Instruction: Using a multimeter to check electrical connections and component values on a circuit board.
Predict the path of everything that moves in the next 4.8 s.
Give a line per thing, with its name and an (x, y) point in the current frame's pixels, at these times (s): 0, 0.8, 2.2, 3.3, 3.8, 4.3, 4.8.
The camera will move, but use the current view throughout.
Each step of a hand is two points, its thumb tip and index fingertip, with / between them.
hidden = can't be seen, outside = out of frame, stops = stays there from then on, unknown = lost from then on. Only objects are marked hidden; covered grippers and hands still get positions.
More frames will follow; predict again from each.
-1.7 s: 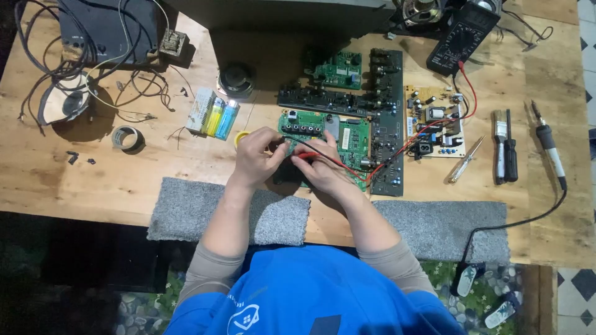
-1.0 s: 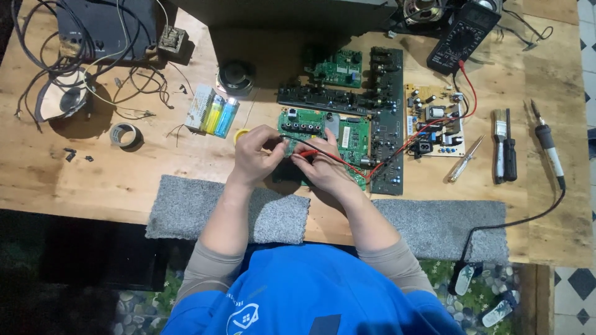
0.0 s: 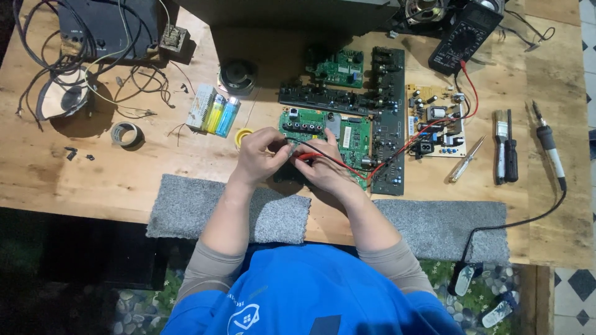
red multimeter probe: (307, 155) (308, 155) (311, 156) (313, 154) (313, 153) (317, 157) (312, 170)
black multimeter probe: (280, 142) (280, 145) (283, 146) (285, 147) (284, 143) (290, 172) (286, 173)
left hand: (290, 144)/(286, 145) (292, 147)/(287, 147) (295, 147)/(288, 147) (297, 149)/(293, 148) (294, 144)/(291, 143) (294, 172)/(294, 167) (292, 170)/(287, 166)
right hand: (296, 161)/(295, 158) (299, 161)/(296, 159) (299, 163)/(296, 160) (302, 159)/(302, 157) (303, 161)/(302, 158) (303, 161)/(306, 159) (305, 173)/(305, 169)

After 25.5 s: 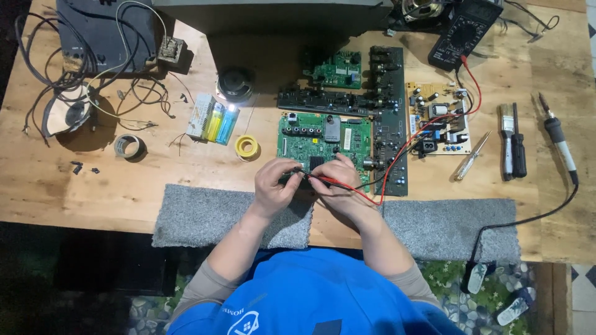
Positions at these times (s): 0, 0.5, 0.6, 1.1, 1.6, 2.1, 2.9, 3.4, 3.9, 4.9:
red multimeter probe: (327, 180) (327, 178) (328, 178) (330, 177) (330, 177) (329, 177) (330, 176) (335, 175) (337, 174) (344, 189)
right hand: (312, 179)/(312, 176) (312, 179)/(312, 176) (313, 179)/(314, 176) (314, 178)/(316, 175) (313, 177)/(316, 176) (313, 179)/(315, 176) (313, 178)/(316, 176) (317, 174)/(322, 176) (319, 173)/(324, 176) (322, 187)/(325, 183)

